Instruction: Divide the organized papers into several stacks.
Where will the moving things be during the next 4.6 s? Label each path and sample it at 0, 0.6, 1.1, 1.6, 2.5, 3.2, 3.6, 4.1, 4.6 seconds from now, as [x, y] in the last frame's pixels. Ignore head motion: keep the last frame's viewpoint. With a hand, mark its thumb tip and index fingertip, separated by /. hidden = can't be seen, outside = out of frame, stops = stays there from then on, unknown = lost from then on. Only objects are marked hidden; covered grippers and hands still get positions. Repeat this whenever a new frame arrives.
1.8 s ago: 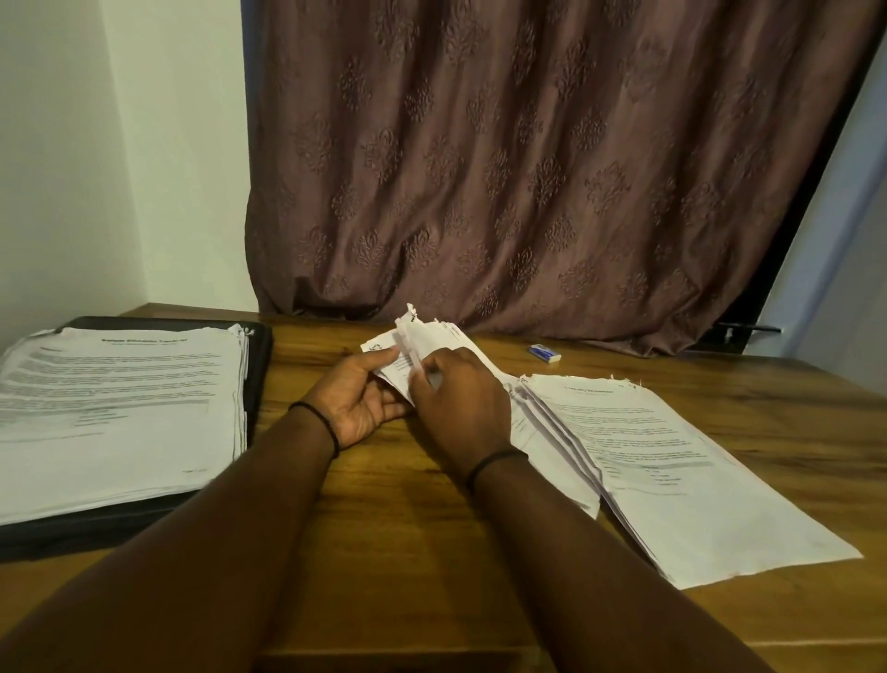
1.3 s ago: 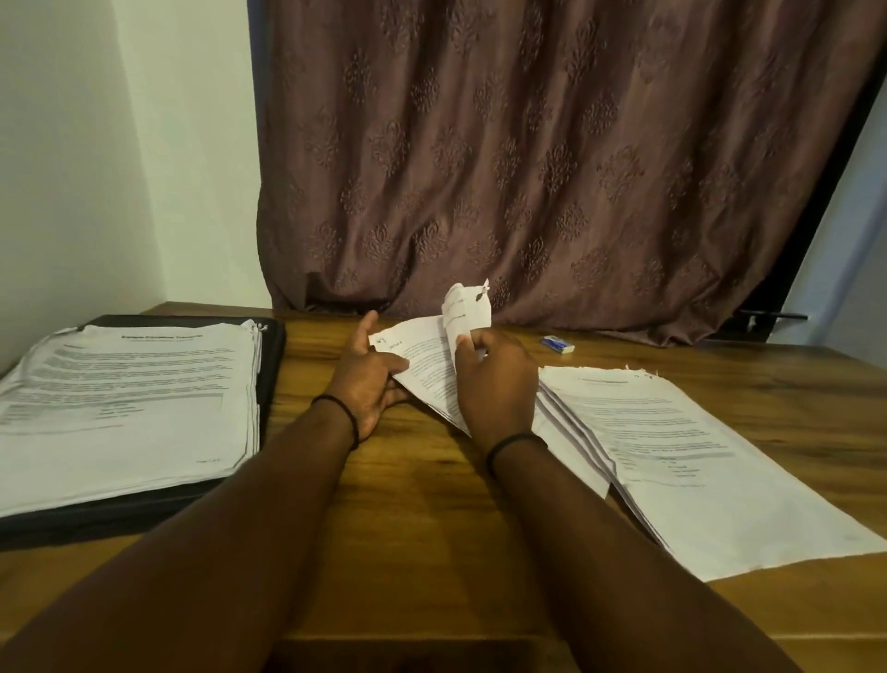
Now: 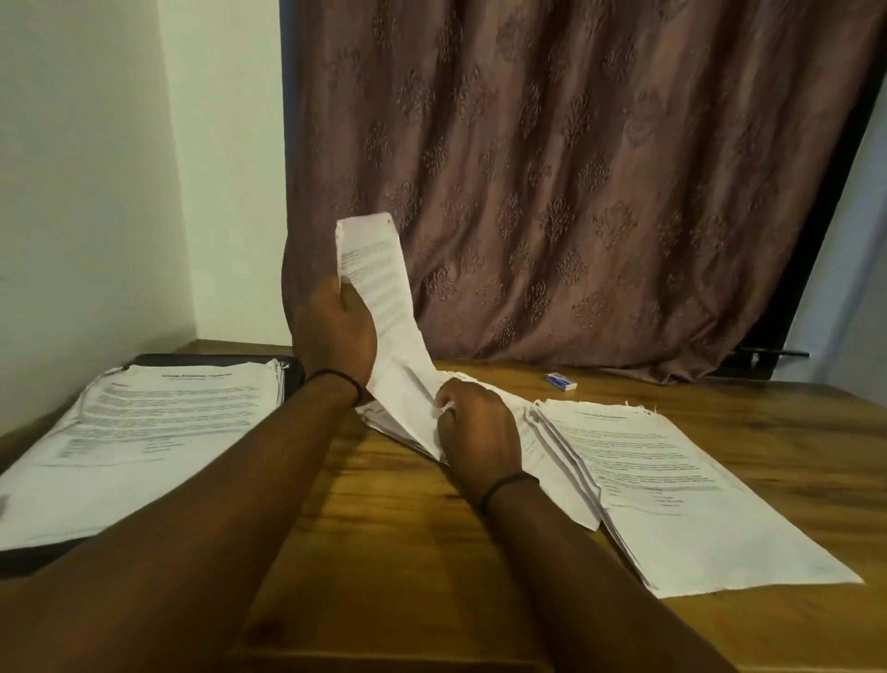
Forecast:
stack of printed papers: [506, 433] [547, 518] [547, 518] [547, 518] [497, 437] [500, 415] [492, 413] [496, 422] [505, 425]
stack of printed papers: [665, 488] [696, 490] [559, 304] [533, 304] [753, 502] [699, 492] stops
printed paper sheet: [392, 333] [432, 307] [456, 326] hidden hidden hidden hidden hidden hidden
left hand: [340, 274]/[342, 290] [380, 235]/[376, 247] [386, 242]/[407, 247] [405, 236]/[462, 236] [401, 394]/[402, 422] [394, 385]/[405, 382] [386, 367]/[409, 375] [401, 394]/[414, 383] [407, 383]/[417, 379]
right hand: [450, 402]/[435, 399] [557, 448]/[565, 444] [521, 311]/[518, 272] [470, 359]/[465, 290] [562, 414]/[568, 431] [414, 425]/[430, 423] [417, 420]/[419, 415] [406, 400]/[430, 390] [459, 389]/[472, 345]

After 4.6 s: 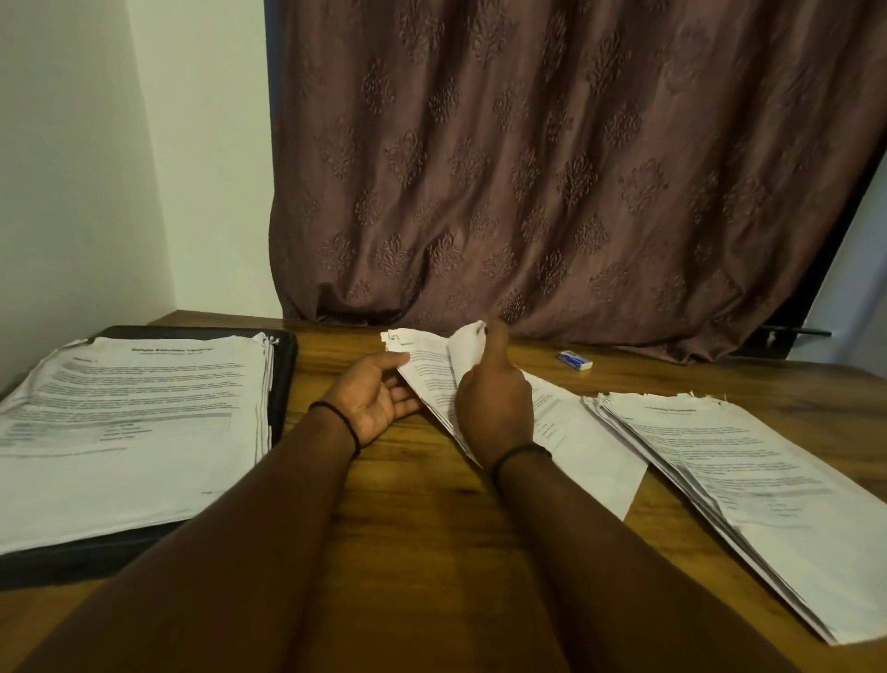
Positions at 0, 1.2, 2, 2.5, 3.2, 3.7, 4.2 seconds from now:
stack of printed papers: [534, 413] [536, 428] [538, 423] [549, 427] [545, 426] [554, 428] [559, 433]
left hand: [412, 361]/[422, 357] [397, 366]/[418, 362] [399, 365]/[418, 362] [404, 376]/[419, 368] [411, 363]/[422, 363] [406, 361]/[412, 358] [420, 334]/[416, 362]
right hand: [471, 369]/[486, 319] [470, 367]/[467, 355] [446, 372]/[442, 384] [468, 358]/[470, 370] [442, 382]/[443, 390] [473, 367]/[470, 381] [472, 358]/[470, 374]

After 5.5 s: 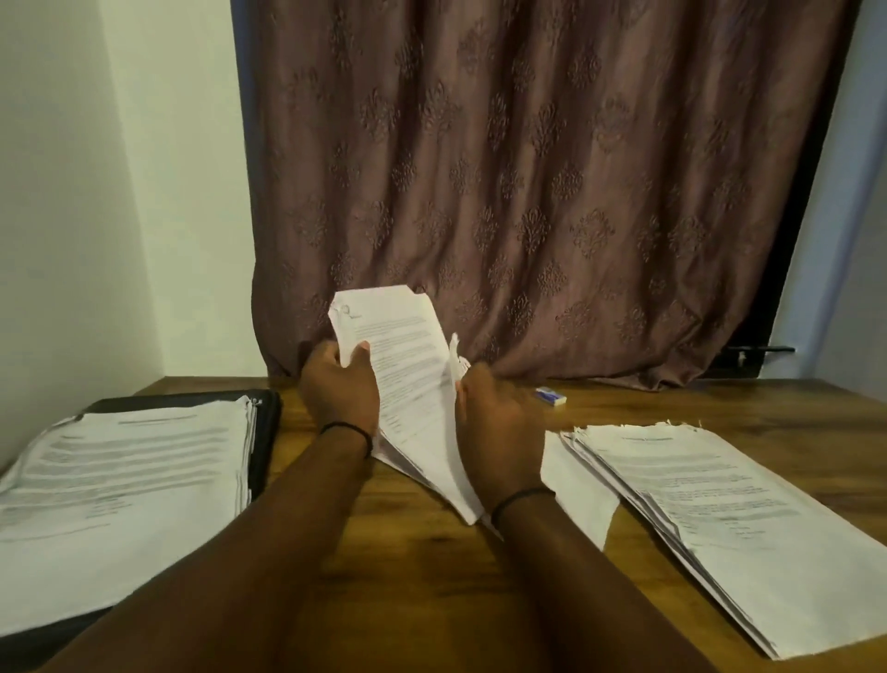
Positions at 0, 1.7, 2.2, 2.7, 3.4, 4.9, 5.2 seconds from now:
stack of printed papers: [543, 465] [529, 509] [630, 510] stops
stack of printed papers: [728, 516] [728, 516] [728, 516] [744, 500] [557, 487] [552, 496] [505, 464]
thin set of printed sheets: [413, 395] [350, 327] [433, 435] [470, 487] [464, 525] [463, 557] [462, 558]
left hand: [360, 342]/[356, 350] [244, 195]/[261, 203] [343, 332]/[344, 331] [388, 396]/[383, 395] [412, 404]/[425, 399] [455, 411]/[463, 407] [449, 421]/[455, 397]
right hand: [465, 387]/[468, 389] [498, 305]/[487, 315] [551, 329]/[529, 366] [626, 491]/[638, 467] [467, 430]/[463, 431] [477, 430]/[461, 439] [546, 418]/[540, 405]

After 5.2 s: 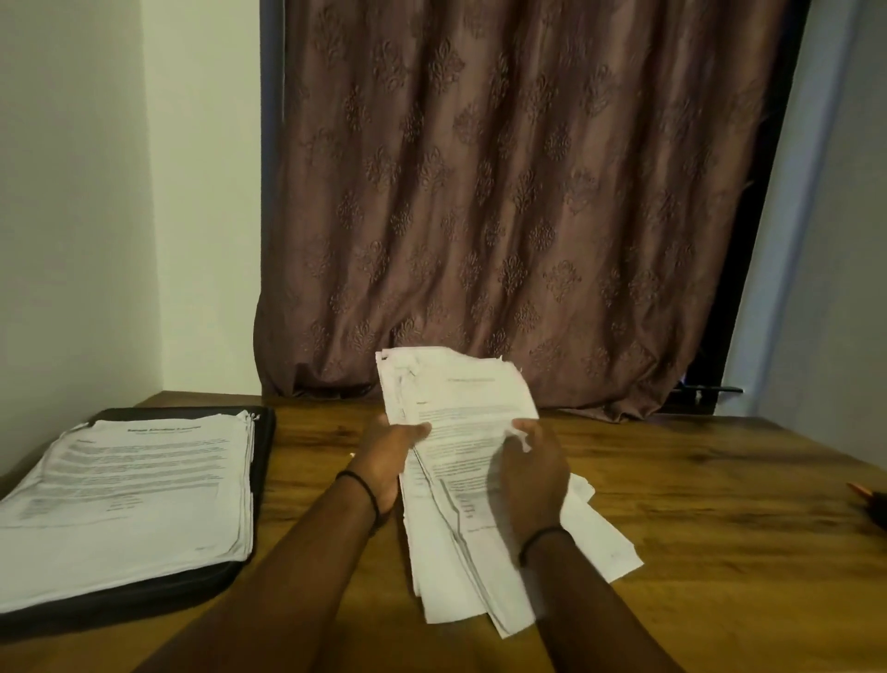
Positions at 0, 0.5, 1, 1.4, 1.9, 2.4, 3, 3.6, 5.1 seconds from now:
stack of printed papers: [579, 488] [579, 488] [579, 488] [579, 488] [579, 488] [579, 488] [579, 488] [483, 480] [423, 429]
stack of printed papers: [478, 479] [410, 402] [369, 413] [372, 405] [400, 412] [582, 473] [656, 523] [658, 516] [658, 516]
left hand: [430, 436]/[436, 416] [352, 315]/[375, 320] [320, 364]/[326, 352] [332, 367]/[336, 343] [355, 417]/[359, 394] [550, 458]/[549, 441] [494, 433]/[473, 434] [425, 458]/[428, 474] [370, 325]/[379, 330]
right hand: [514, 436]/[509, 425] [476, 342]/[481, 347] [428, 395]/[435, 381] [417, 388]/[425, 374] [442, 443]/[452, 426] [682, 444]/[701, 444] [594, 461]/[589, 466] [463, 481]/[490, 484] [490, 392]/[486, 386]

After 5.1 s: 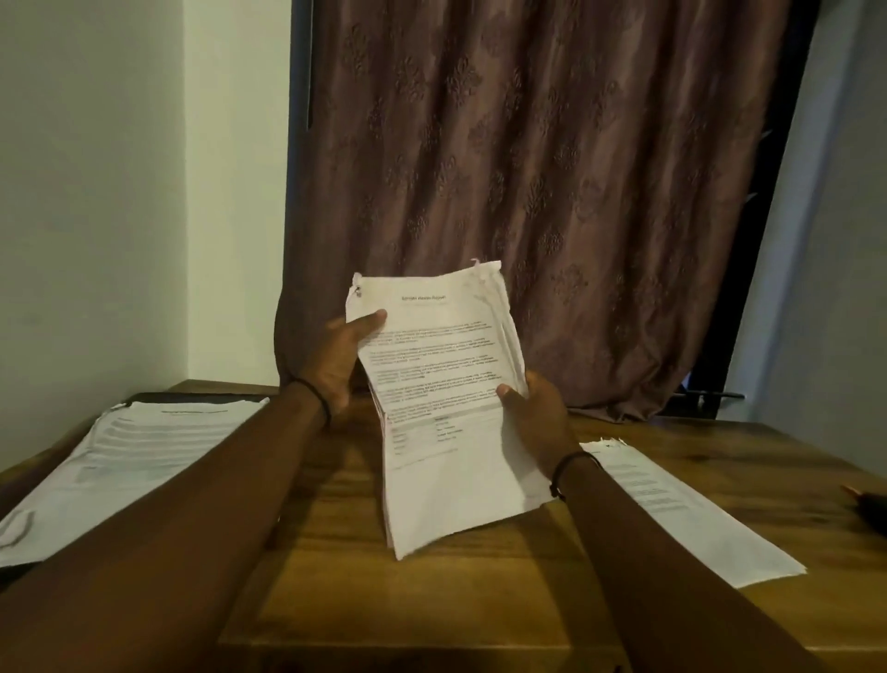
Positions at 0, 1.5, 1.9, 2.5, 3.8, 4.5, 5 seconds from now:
stack of printed papers: [446, 402] [380, 414] [397, 433] [448, 446] [373, 433] [356, 419] [373, 424]
left hand: [391, 319]/[399, 324] [356, 410]/[378, 414] [344, 407]/[376, 411] [370, 418]/[385, 419] [362, 401]/[387, 414] [378, 403]/[395, 415] [375, 424]/[384, 418]
right hand: [499, 385]/[496, 379] [404, 426]/[404, 394] [379, 430]/[383, 429] [399, 424]/[399, 444] [396, 427]/[396, 444] [390, 419]/[392, 449] [402, 424]/[408, 406]

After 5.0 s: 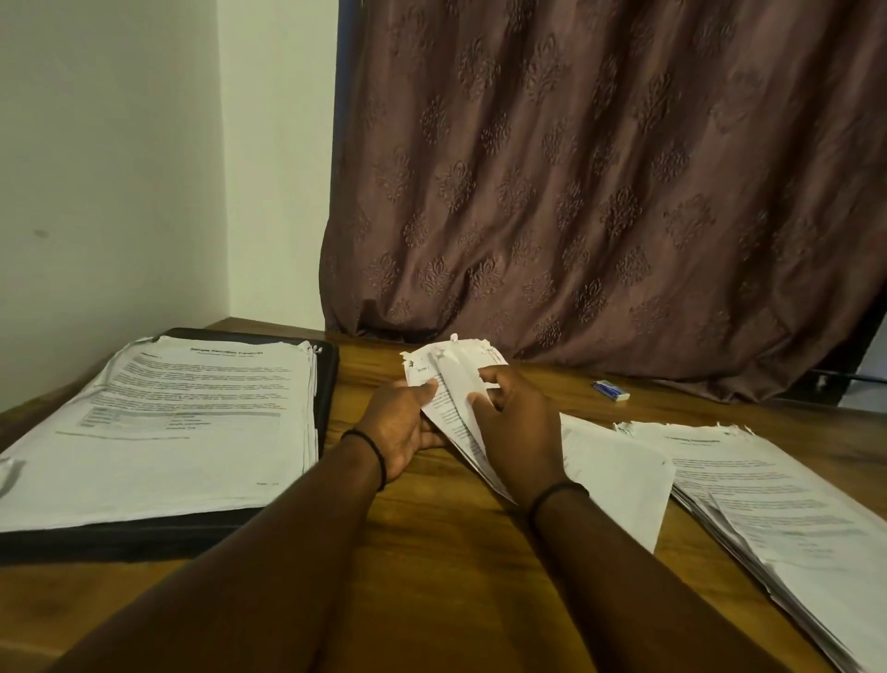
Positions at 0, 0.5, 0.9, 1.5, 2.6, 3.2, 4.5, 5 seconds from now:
left hand: [435, 384]/[447, 378] [418, 365]/[445, 373] [415, 358]/[446, 372] [424, 354]/[451, 369] [407, 348]/[446, 361] [409, 355]/[443, 367] [412, 352]/[444, 371] [434, 380]/[445, 376]
right hand: [471, 387]/[477, 365] [471, 381]/[468, 402] [468, 396]/[484, 359] [476, 397]/[482, 375] [433, 418]/[416, 412] [478, 401]/[480, 366] [444, 402]/[460, 384] [475, 382]/[474, 415]

